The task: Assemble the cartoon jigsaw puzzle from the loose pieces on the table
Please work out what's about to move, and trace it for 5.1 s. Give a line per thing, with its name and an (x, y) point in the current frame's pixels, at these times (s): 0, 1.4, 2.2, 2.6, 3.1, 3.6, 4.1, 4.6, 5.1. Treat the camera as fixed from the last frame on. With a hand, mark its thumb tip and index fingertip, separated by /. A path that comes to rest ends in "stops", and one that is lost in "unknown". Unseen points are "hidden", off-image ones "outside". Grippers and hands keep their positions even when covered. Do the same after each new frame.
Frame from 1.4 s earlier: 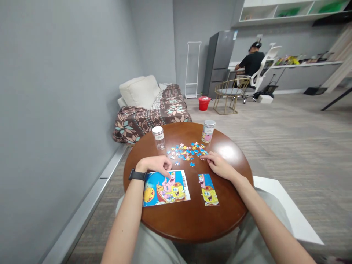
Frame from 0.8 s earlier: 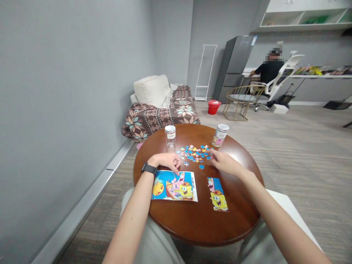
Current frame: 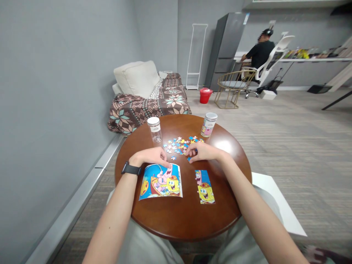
left hand: (171, 169)/(162, 167) (175, 157)/(159, 157) stops
right hand: (190, 164)/(187, 157) (190, 162)/(190, 159) (193, 152)/(189, 153) (190, 148)/(190, 149) (197, 149)/(191, 146) (200, 147)/(192, 145) (194, 149)/(194, 149) (199, 142)/(196, 143) (202, 142)/(196, 141)

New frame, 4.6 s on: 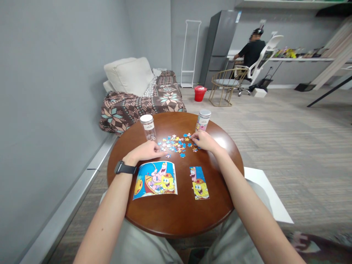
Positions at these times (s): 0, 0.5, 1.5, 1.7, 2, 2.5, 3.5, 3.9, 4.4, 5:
right hand: (194, 139)/(191, 141) (196, 140)/(190, 139) (199, 135)/(192, 135) (197, 136)/(190, 136) (196, 138)/(188, 135) (195, 139)/(186, 136) (197, 142)/(187, 141) stops

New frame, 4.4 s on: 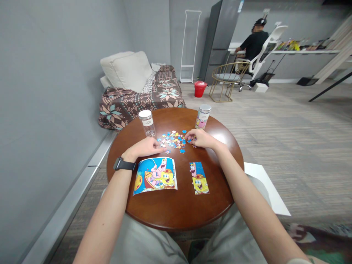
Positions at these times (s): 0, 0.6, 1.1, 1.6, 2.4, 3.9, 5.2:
right hand: (193, 142)/(185, 140) (192, 141)/(185, 139) (190, 142)/(185, 140) (190, 143)/(185, 140) (188, 139)/(185, 141) (186, 146)/(183, 143) (183, 153)/(183, 149)

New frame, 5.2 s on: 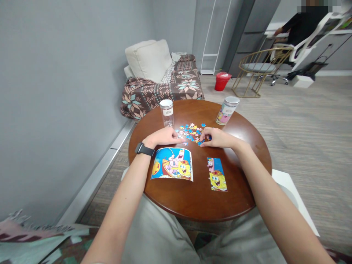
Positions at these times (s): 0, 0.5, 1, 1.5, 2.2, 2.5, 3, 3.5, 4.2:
right hand: (200, 146)/(201, 143) (201, 146)/(201, 144) (201, 146)/(199, 142) (202, 146)/(201, 143) (211, 129)/(209, 130) (207, 136)/(204, 136) (201, 131)/(196, 128) (200, 130)/(197, 130) (200, 133)/(198, 132)

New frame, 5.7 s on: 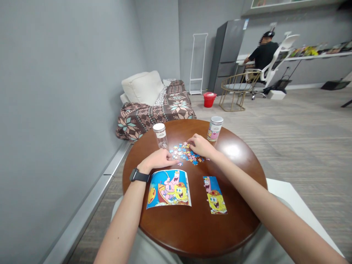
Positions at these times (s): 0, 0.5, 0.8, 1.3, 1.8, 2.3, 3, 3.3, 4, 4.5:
pink jigsaw piece: hidden hidden (183, 146) (191, 154) (200, 167) (203, 177) (203, 185) (204, 189) (205, 191) (206, 195)
left hand: (180, 163)/(165, 164) (180, 163)/(164, 164) (180, 163)/(164, 164) (181, 163)/(165, 164) (180, 161)/(166, 162) (203, 174)/(202, 175) (205, 184)/(203, 185) (205, 189)/(204, 190) (204, 188)/(204, 190) (204, 196)/(205, 202)
right hand: (190, 145)/(187, 143) (185, 144)/(183, 142) (183, 146)/(183, 146) (190, 153)/(187, 154) (200, 167)/(200, 163) (202, 176)/(202, 171) (203, 172)/(205, 173) (204, 177)/(206, 177) stops

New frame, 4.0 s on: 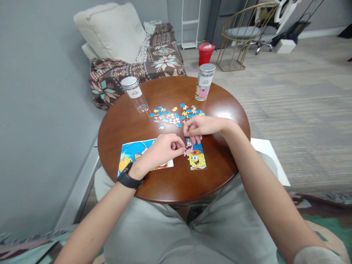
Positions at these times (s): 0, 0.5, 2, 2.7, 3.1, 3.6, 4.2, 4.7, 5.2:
pink and blue jigsaw piece: hidden hidden hidden hidden (179, 122) (179, 122) (180, 122) (180, 143) (183, 154)
left hand: (185, 149)/(185, 152) (184, 157)/(185, 161) (163, 108)/(154, 111) (160, 106)/(156, 117) (159, 103)/(156, 117) (160, 104)/(154, 117) (160, 105)/(154, 119) stops
right hand: (184, 140)/(187, 139) (184, 140)/(187, 138) (196, 103)/(196, 113) (177, 123)/(175, 120) (180, 124)/(179, 121) (180, 122)/(180, 122) (182, 122)/(179, 125) (180, 139)/(180, 142) (183, 154)/(185, 157)

